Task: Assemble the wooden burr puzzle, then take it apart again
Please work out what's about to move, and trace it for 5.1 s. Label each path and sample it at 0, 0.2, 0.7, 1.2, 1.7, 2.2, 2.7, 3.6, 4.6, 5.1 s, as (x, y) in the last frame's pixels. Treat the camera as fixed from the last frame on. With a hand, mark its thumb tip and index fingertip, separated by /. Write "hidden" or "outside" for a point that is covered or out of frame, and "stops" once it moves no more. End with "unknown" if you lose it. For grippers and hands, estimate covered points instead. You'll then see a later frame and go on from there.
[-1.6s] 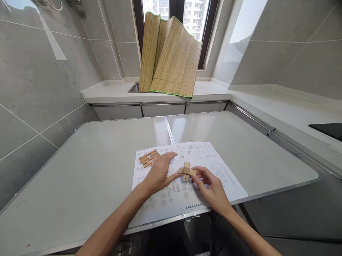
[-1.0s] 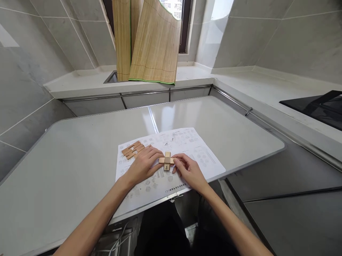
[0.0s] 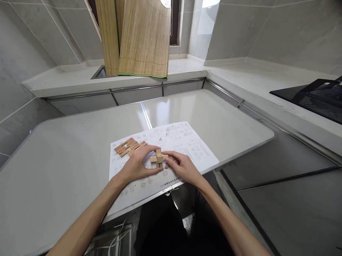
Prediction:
notched wooden puzzle piece with black mark: (159, 159) (159, 158) (159, 157) (160, 155) (163, 160) (163, 159) (161, 155) (163, 154) (165, 153) (166, 152)
light notched wooden puzzle piece: hidden hidden hidden hidden hidden hidden hidden hidden (159, 151) (153, 146)
left hand: (161, 167)/(161, 151) (162, 168)/(161, 152) (162, 167)/(162, 150) (156, 156)/(159, 146) (161, 169)/(165, 153) (161, 167)/(162, 151) (160, 162)/(159, 147) (161, 164)/(160, 147) (158, 161)/(157, 147) (157, 152)/(151, 142)
right hand: (165, 158)/(162, 155) (165, 160)/(160, 156) (165, 160)/(163, 156) (162, 164)/(161, 162) (160, 169)/(162, 169) (160, 166)/(166, 169) (164, 160)/(161, 166) (172, 153)/(167, 152) (166, 158)/(171, 159) (168, 156)/(172, 158)

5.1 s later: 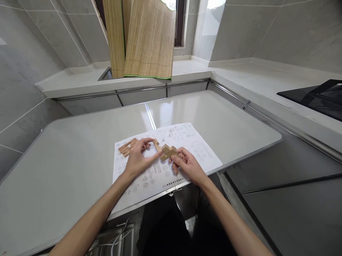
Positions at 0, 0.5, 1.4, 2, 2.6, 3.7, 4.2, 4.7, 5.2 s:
light notched wooden puzzle piece: (157, 146) (154, 146) hidden hidden hidden (151, 145) (150, 145) (147, 146) (155, 152)
light notched wooden puzzle piece: (167, 154) (168, 154) (168, 154) (166, 154) (165, 154) (159, 144) (156, 149) (156, 147) (161, 147)
left hand: (161, 152)/(155, 142) (159, 151)/(156, 143) (166, 160)/(163, 161) (164, 157)/(160, 163) (163, 156)/(158, 164) (157, 148)/(155, 153) (150, 148)/(145, 154) (149, 149)/(143, 156) (158, 154)/(155, 149)

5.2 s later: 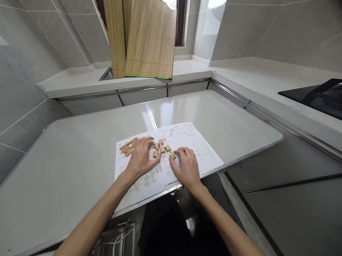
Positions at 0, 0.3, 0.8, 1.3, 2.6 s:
light notched wooden puzzle piece: (156, 151) (156, 154) (155, 156) (155, 158) hidden
light notched wooden puzzle piece: (162, 146) (160, 149) (160, 152) (160, 156) hidden
left hand: (159, 153)/(157, 148) (163, 161)/(167, 144) (164, 162)/(166, 145) (164, 164)/(167, 147) (149, 151)/(157, 148)
right hand: (171, 157)/(173, 153) (169, 159)/(169, 153) (167, 159)/(169, 155) (167, 161)/(167, 157) (170, 161)/(164, 159)

